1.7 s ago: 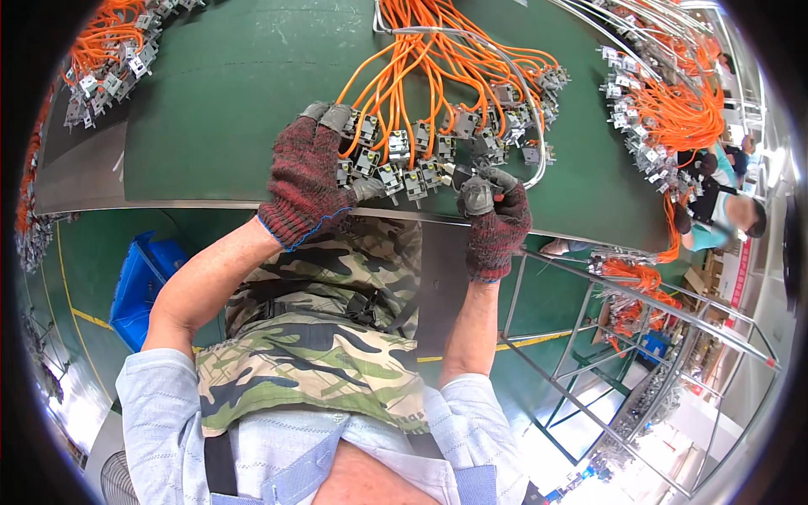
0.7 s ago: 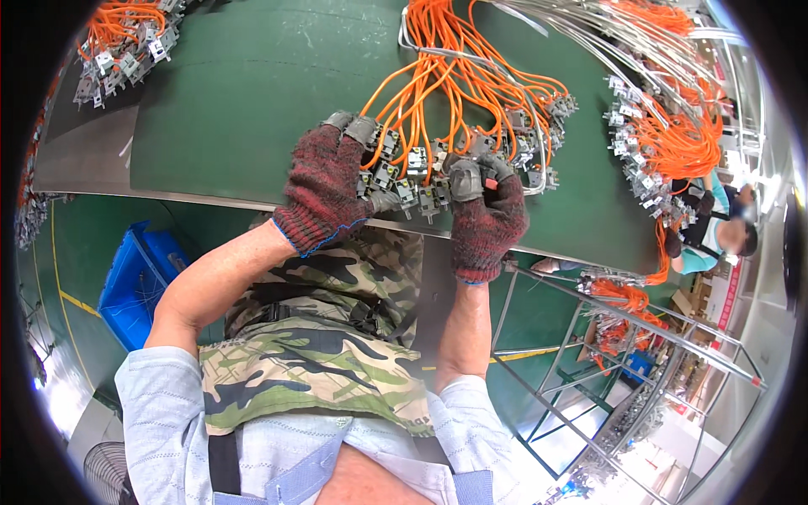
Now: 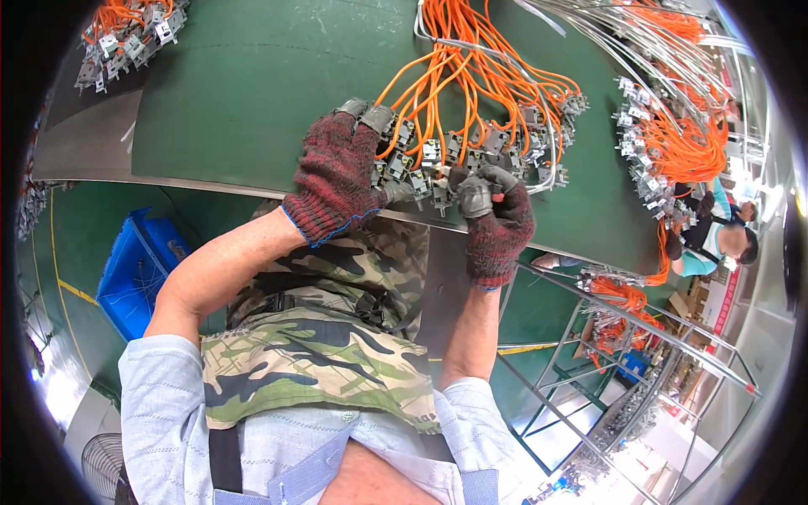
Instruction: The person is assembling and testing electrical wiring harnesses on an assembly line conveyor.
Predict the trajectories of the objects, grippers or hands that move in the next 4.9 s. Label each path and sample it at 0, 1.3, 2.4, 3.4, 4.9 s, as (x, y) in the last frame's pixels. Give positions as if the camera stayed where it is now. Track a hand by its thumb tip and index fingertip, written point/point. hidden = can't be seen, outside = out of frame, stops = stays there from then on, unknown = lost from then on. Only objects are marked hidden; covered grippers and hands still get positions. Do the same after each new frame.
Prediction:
grey test cable with clip probe: (490, 191) (499, 216) (499, 186) (491, 158) (491, 207)
orange wiring harness bundle: (470, 96) (501, 107) (504, 91) (504, 88) (504, 101)
left hand: (399, 187)/(381, 109) (448, 202)/(435, 129) (443, 207)/(431, 130) (436, 208)/(418, 122) (433, 207)/(424, 124)
right hand: (475, 182)/(487, 167) (491, 208)/(504, 197) (485, 174)/(499, 161) (474, 147)/(486, 141) (477, 208)/(488, 195)

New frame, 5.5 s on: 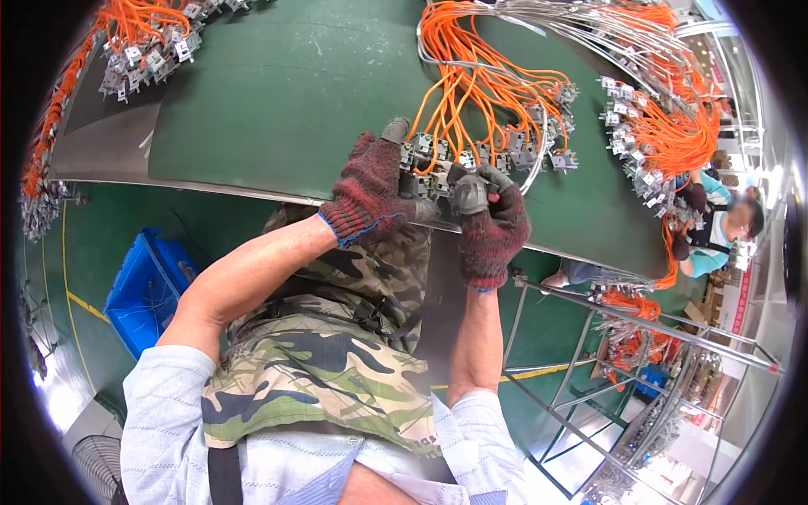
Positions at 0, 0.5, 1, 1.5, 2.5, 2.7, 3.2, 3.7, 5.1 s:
grey test cable with clip probe: (486, 192) (459, 173) (450, 176) (485, 180) (353, 58) (355, 50) (377, 25) stops
orange wiring harness bundle: (480, 91) (477, 85) (473, 87) (481, 90) (491, 76) (491, 76) (489, 69) (606, 93) hidden
left hand: (424, 206)/(400, 124) (427, 217)/(403, 131) (423, 213)/(406, 132) (423, 207)/(403, 132) (413, 193)/(407, 149) (411, 197)/(405, 143) (393, 232)/(383, 165) (436, 258)/(475, 222) (335, 22)/outside
right hand: (468, 186)/(478, 174) (441, 170)/(457, 156) (432, 172)/(449, 155) (466, 167)/(474, 157) (347, 84)/(364, 61) (374, 72)/(401, 43) (442, 9)/(447, 13) (651, 67)/(632, 59) (710, 142)/(715, 139)

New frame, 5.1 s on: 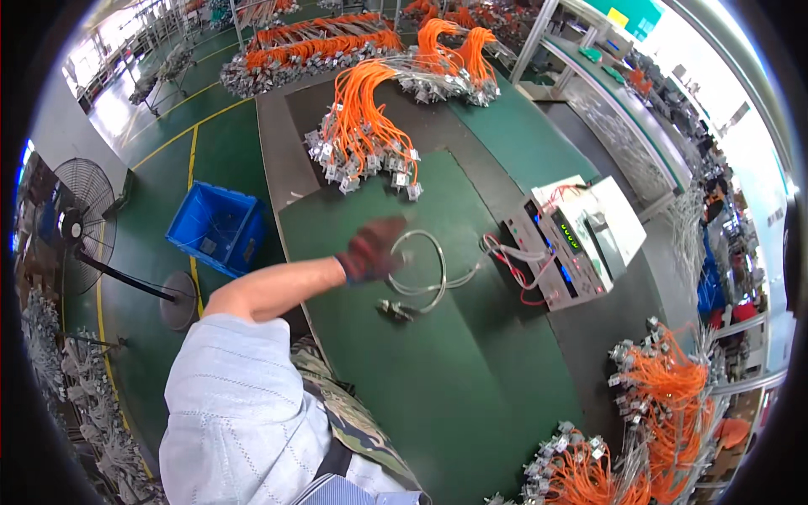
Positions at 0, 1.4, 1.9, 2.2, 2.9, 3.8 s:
orange wiring harness bundle: (360, 120) (362, 161) (354, 200) (343, 223) (329, 234) (330, 231)
left hand: (409, 257)/(408, 219) (366, 133)/(377, 142) (339, 202)/(359, 198) (335, 151)/(336, 137) (360, 135)/(370, 128) (365, 136)/(383, 138)
right hand: outside (377, 108)/(367, 110) (354, 153)/(357, 149) (329, 187)/(335, 183) (304, 204)/(313, 198) (300, 223)/(314, 208)

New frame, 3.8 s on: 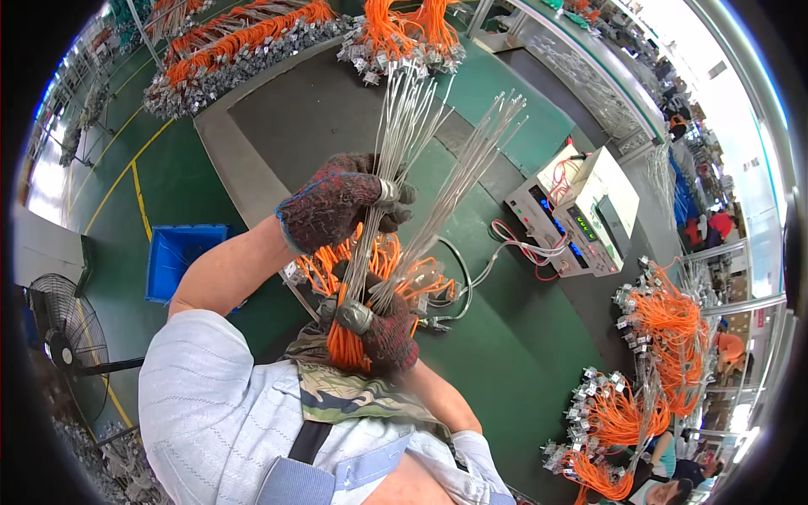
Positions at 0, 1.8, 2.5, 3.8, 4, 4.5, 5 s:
grey test cable with clip probe: (454, 297) (454, 297) (454, 297) (381, 174) (421, 197) stops
orange wiring harness bundle: (366, 290) (379, 280) (513, 291) (522, 358) (494, 339) (510, 349) (500, 352)
left hand: (393, 190)/(406, 180) (485, 98)/(495, 107) (444, 256)/(461, 233) (381, 226)/(393, 209) (472, 297)/(488, 256) (527, 322)/(539, 305) (338, 355)/(345, 353)
right hand: (342, 304)/(341, 273) (385, 280)/(342, 262) (628, 283)/(622, 285) (508, 285)/(511, 281) (467, 273)/(475, 265) (473, 274)/(490, 270) (402, 437)/(407, 431)

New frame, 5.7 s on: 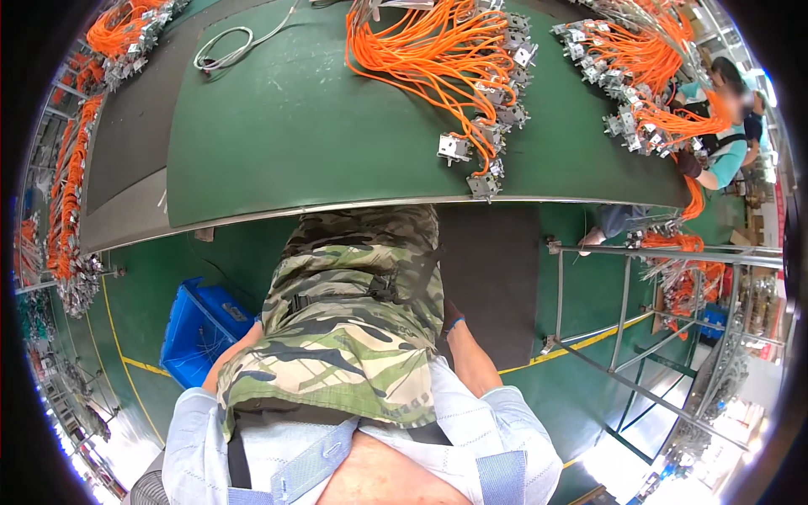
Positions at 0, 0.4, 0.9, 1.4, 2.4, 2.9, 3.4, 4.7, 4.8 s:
orange wiring harness bundle: (432, 61) (432, 61) (432, 61) (432, 61) (432, 61) (432, 61) (441, 59) (426, 39) (426, 40)
left hand: (288, 306)/(287, 310) (286, 316)/(285, 319) (264, 303)/(266, 307) (312, 222)/(310, 227) (314, 208)/(312, 210) (276, 265)/(275, 263) (381, 44)/(351, 26) (407, 141)/(422, 99) (404, 155)/(427, 113)
right hand: (421, 314)/(424, 302) (423, 317)/(425, 308) (419, 312)/(421, 305) (411, 287)/(413, 283) (421, 266)/(424, 263) unknown

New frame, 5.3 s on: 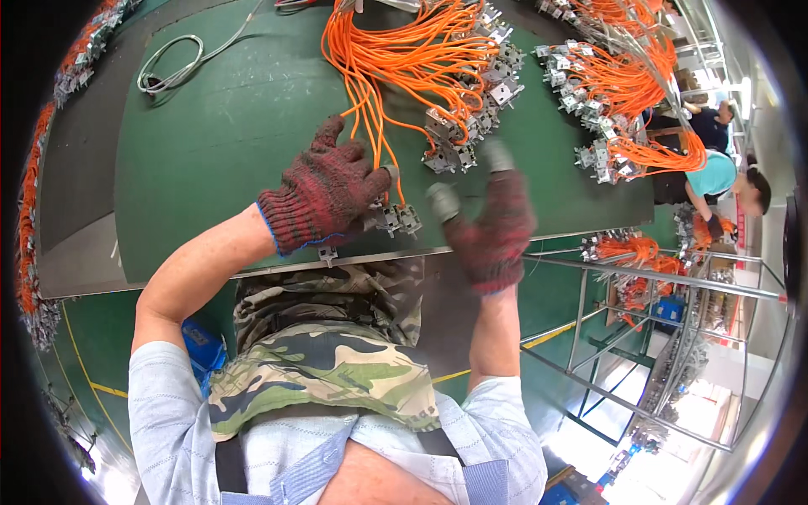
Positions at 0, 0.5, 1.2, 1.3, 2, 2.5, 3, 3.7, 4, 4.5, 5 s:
orange wiring harness bundle: (410, 69) (398, 63) (385, 78) (386, 70) (396, 75) (387, 71) (377, 74) (384, 75) (378, 75) (376, 70) (382, 69)
left hand: (359, 217)/(380, 177) (405, 225)/(408, 212) (326, 239)/(341, 214) (353, 208)/(364, 171) (364, 20)/(341, 19) (357, 19)/(347, 15) (359, 17)/(346, 11) (354, 17)/outside (363, 28)/(351, 1) (440, 130)/(450, 118) (439, 136)/(445, 124)
right hand: (431, 194)/(476, 144) (436, 126)/(467, 85) (357, 219)/(372, 178) (373, 213)/(396, 161) (388, 187)/(400, 159) (309, 205)/(341, 164) (476, 117)/(498, 74) (386, 224)/(401, 181) (465, 150)/(507, 118) (456, 132)/(498, 94) (457, 137)/(492, 98)

